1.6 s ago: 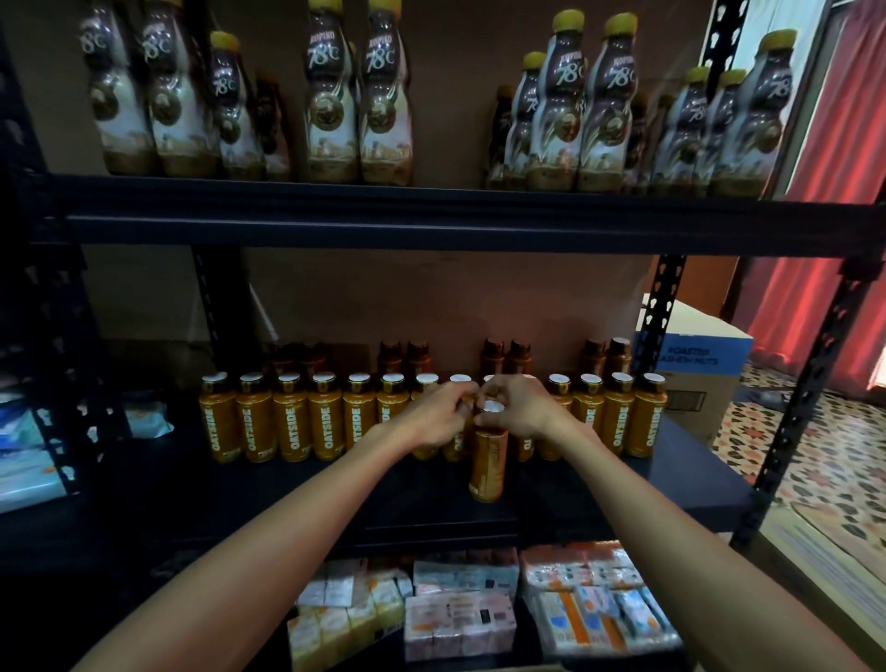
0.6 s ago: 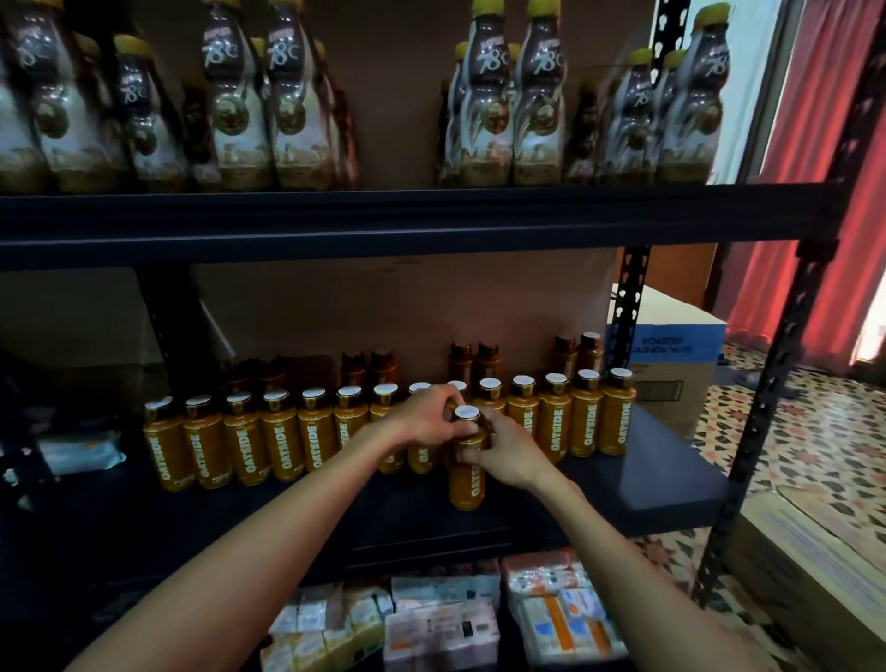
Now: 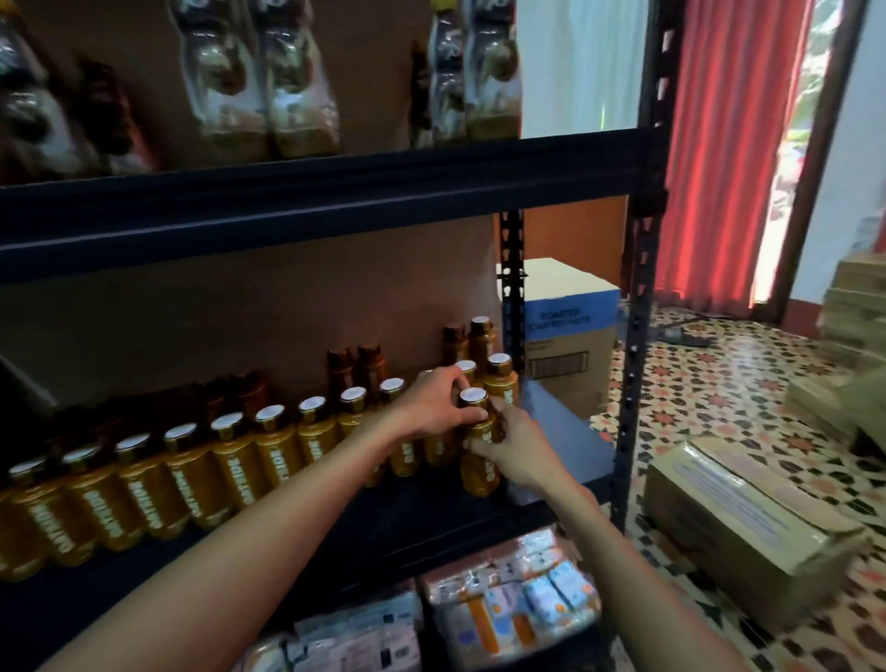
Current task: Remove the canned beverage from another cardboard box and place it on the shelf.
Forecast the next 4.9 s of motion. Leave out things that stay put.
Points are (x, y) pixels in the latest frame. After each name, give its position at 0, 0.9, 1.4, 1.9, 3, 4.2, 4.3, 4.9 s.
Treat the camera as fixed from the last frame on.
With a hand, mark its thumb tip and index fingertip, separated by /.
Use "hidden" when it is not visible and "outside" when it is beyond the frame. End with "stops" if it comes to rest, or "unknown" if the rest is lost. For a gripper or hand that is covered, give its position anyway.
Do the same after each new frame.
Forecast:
amber Oatside bottle: (11, 538) (11, 538) (11, 538) (11, 538) (11, 538) outside stops
amber Oatside bottle: (500, 384) (507, 407) (507, 405) (468, 408) stops
amber Oatside bottle: (479, 445) (540, 404) (535, 393) stops
left hand: (487, 413)/(469, 393) (510, 360)/(511, 352) (507, 361)/(512, 347) (453, 372)/(454, 356) outside outside outside outside
right hand: (468, 443)/(468, 404) (536, 401)/(544, 364) (531, 392)/(541, 355) (474, 390)/(474, 348) outside outside outside outside

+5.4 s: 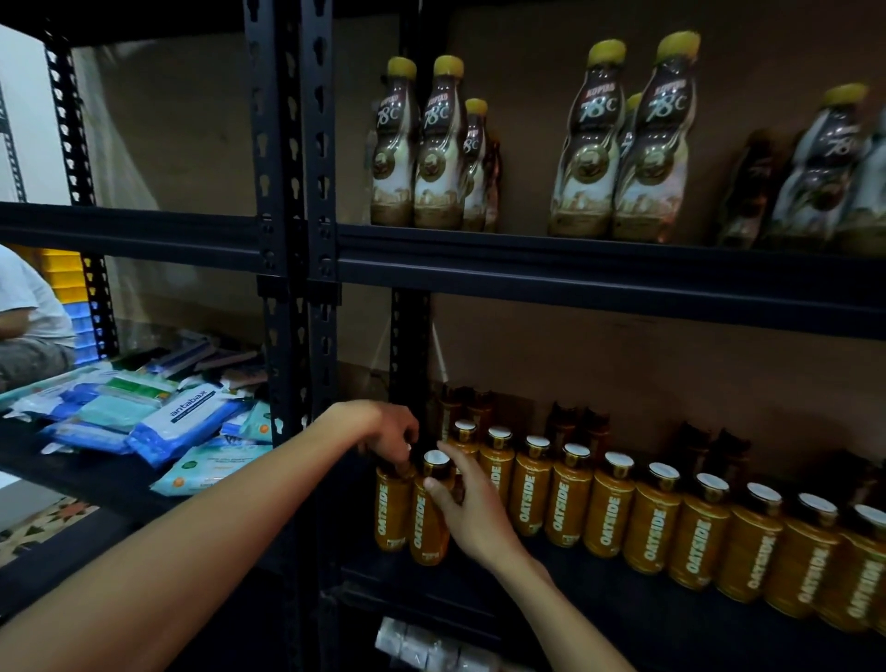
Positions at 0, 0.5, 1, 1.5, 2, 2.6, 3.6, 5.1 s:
amber Oatside bottle: (393, 506) (397, 487) stops
amber Oatside bottle: (464, 443) (456, 466) (435, 438) stops
amber Oatside bottle: (496, 468) (486, 473) (467, 466) (459, 465) (463, 450) stops
amber Oatside bottle: (530, 488) (530, 488) (530, 488) (530, 488) (530, 488) (532, 495) (561, 554) (566, 545)
amber Oatside bottle: (569, 497) (569, 497) (569, 497) (569, 497) (569, 497) (571, 505) (607, 567) (609, 567)
amber Oatside bottle: (609, 507) (609, 507) (609, 507) (609, 507) (609, 507) (609, 507) (609, 507) (568, 469)
amber Oatside bottle: (652, 521) (652, 521) (652, 521) (652, 521) (652, 521) (652, 521) (652, 521) (608, 475)
left hand: (405, 467)/(414, 440) (476, 444)/(471, 416) (445, 444)/(439, 419) (436, 441)/(430, 417) (505, 412)/(498, 401) (547, 480)/(543, 444) (579, 531)/(581, 484) (571, 475)/(569, 434)
right hand: (427, 476)/(437, 436) (495, 450)/(497, 438) (467, 451)/(475, 437) (453, 450)/(465, 438) (520, 412)/(535, 434) (566, 467)/(564, 441) (606, 526)/(604, 488) (599, 486)/(612, 456)

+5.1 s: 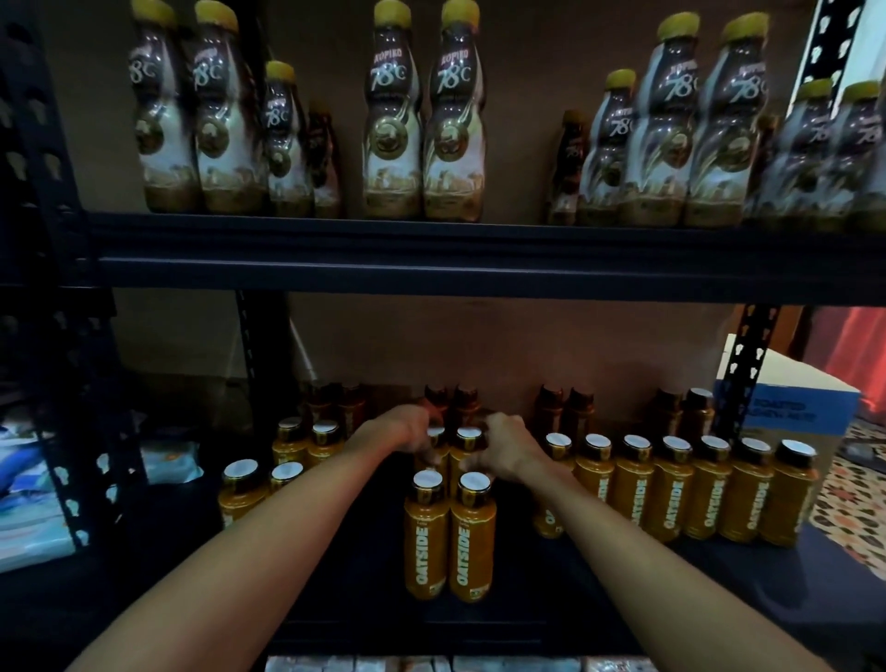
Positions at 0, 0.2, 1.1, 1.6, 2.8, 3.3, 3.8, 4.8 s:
amber Oatside bottle: (552, 488) (552, 488) (552, 488) (552, 488) (577, 511) (615, 547) (616, 547) (608, 549)
amber Oatside bottle: (592, 477) (592, 477) (592, 477) (592, 477) (607, 512) (649, 548) stops
amber Oatside bottle: (630, 484) (630, 484) (630, 484) (630, 484) (630, 484) (630, 484) (630, 484) (642, 458)
left hand: (437, 458)/(437, 416) (435, 459)/(435, 415) (435, 461)/(432, 421) (435, 444)/(432, 400) (588, 491)/(580, 450) (632, 528)/(620, 480) (636, 526)/(622, 478) (653, 440)/(630, 421)
right hand: (464, 464)/(476, 431) (461, 462)/(475, 434) (457, 465)/(474, 431) (452, 461)/(465, 442) (610, 478)/(600, 443) (657, 518)/(645, 472) (660, 517)/(649, 471) (678, 452)/(669, 415)

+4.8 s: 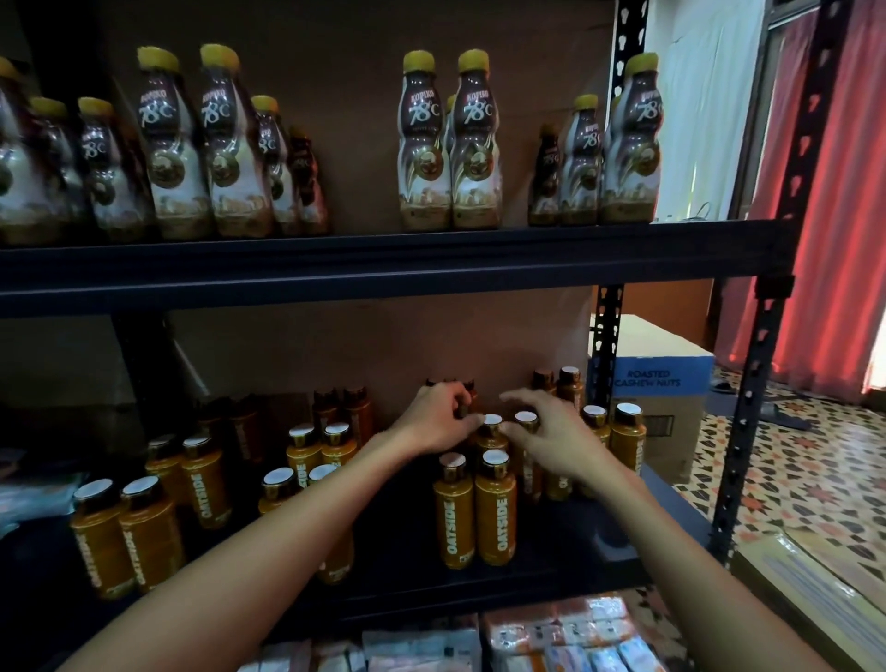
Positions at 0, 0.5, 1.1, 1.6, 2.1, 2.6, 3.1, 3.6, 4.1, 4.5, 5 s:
amber Oatside bottle: (491, 434) (488, 437) (443, 444) (443, 443) (442, 441) (440, 432) stops
amber Oatside bottle: (527, 457) (523, 462) (474, 443) (475, 441) (474, 439) (476, 428) stops
amber Oatside bottle: (558, 478) (558, 478) (558, 478) (558, 478) (558, 478) (558, 478) (558, 478) (565, 456) (604, 493) (624, 495) (621, 494)
amber Oatside bottle: (594, 432) (594, 432) (594, 432) (594, 432) (594, 432) (594, 432) (594, 432) (601, 453) (610, 419) (604, 429) (598, 440)
left hand: (483, 415)/(471, 401) (498, 442)/(495, 414) (447, 439)/(446, 409) (447, 438)/(448, 408) (447, 433)/(440, 390) (480, 394)/(473, 375) (534, 415)/(529, 390) (578, 427)/(569, 407) (612, 457)/(605, 435) (634, 462)/(624, 441) (615, 417)/(601, 391)
right hand: (500, 424)/(499, 392) (526, 440)/(512, 408) (479, 444)/(478, 424) (480, 444)/(478, 422) (473, 441)/(476, 418) (491, 409)/(495, 392) (549, 416)/(543, 402) (609, 429)/(597, 426) (609, 478)/(601, 440) (633, 477)/(619, 441) (636, 419)/(630, 383)

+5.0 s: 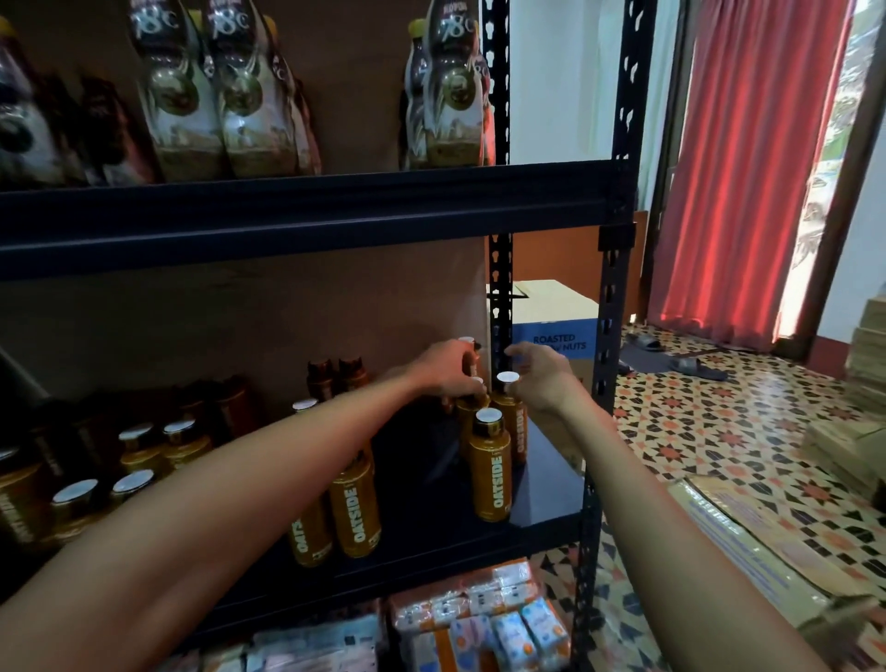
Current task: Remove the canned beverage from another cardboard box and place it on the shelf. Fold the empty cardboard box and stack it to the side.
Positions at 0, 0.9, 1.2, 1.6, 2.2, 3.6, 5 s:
amber Oatside bottle: (509, 416) (494, 397) (502, 414) stops
left hand: (485, 388)/(477, 361) (466, 408)/(463, 369) (452, 372)/(441, 345) (334, 360)/(313, 374) (178, 436)/(181, 379) outside outside
right hand: (510, 388)/(507, 350) (484, 401)/(488, 372) (452, 362)/(469, 324) (341, 355)/(361, 329) (178, 419)/(189, 365) outside outside

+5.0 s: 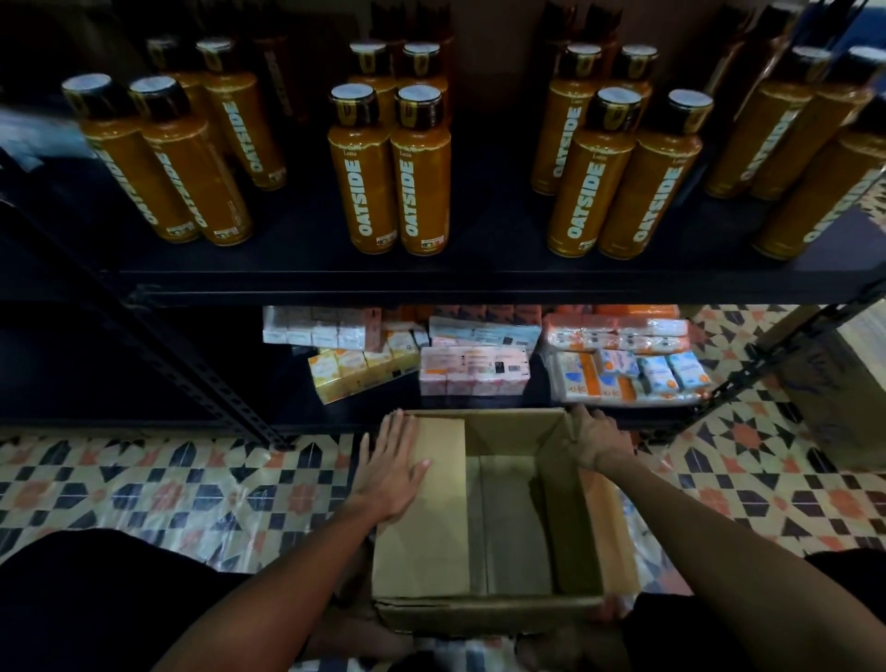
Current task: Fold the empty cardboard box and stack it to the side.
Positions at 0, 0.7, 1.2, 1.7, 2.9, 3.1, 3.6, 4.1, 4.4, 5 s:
empty brown cardboard box: (487, 520) (486, 528) (485, 529) (486, 532) (489, 517) (488, 516) (485, 546) (488, 549) (478, 510) (473, 508)
left hand: (428, 455)/(406, 415) (420, 466)/(404, 422) (365, 568)/(422, 538) (356, 555)/(424, 534) (375, 527)/(404, 475) (381, 484)/(393, 435) (405, 421)/(393, 444) (403, 435)/(403, 436) (403, 378)/(399, 380) (411, 460)/(377, 449)
right hand: (563, 445)/(573, 415) (509, 406)/(524, 394) (569, 539)/(537, 495) (591, 589)/(535, 521) (564, 548)/(558, 514) (558, 526)/(560, 489) (574, 428)/(577, 449) (563, 446)/(563, 448) (566, 397)/(572, 386) (546, 475)/(567, 444)

